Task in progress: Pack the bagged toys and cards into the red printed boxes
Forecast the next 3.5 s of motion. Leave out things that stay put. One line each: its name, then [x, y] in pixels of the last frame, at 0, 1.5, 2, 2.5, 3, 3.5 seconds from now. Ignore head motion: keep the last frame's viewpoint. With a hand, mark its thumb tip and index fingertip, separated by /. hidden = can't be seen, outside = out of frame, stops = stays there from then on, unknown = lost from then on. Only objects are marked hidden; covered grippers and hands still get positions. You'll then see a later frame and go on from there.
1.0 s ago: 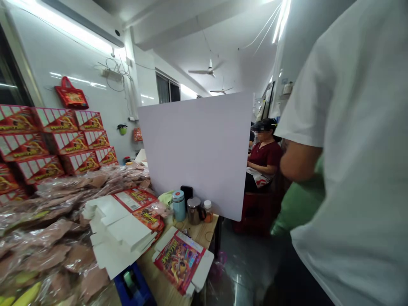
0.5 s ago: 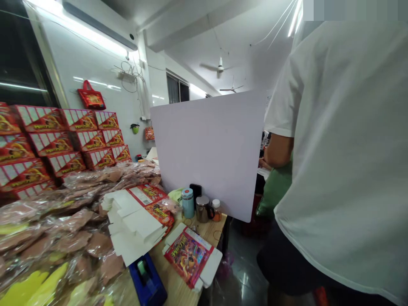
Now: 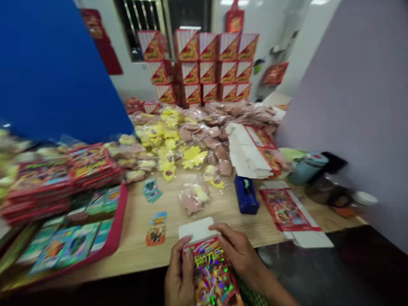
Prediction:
red printed toy box: [209, 268] [204, 292] [194, 226] [197, 224] [196, 222] [197, 220]
right hand: [215, 236]/[205, 234] [223, 258]/[213, 259] [249, 197]/[251, 201] [253, 213]/[257, 223] [204, 235]/[201, 204] [195, 226]/[198, 197]

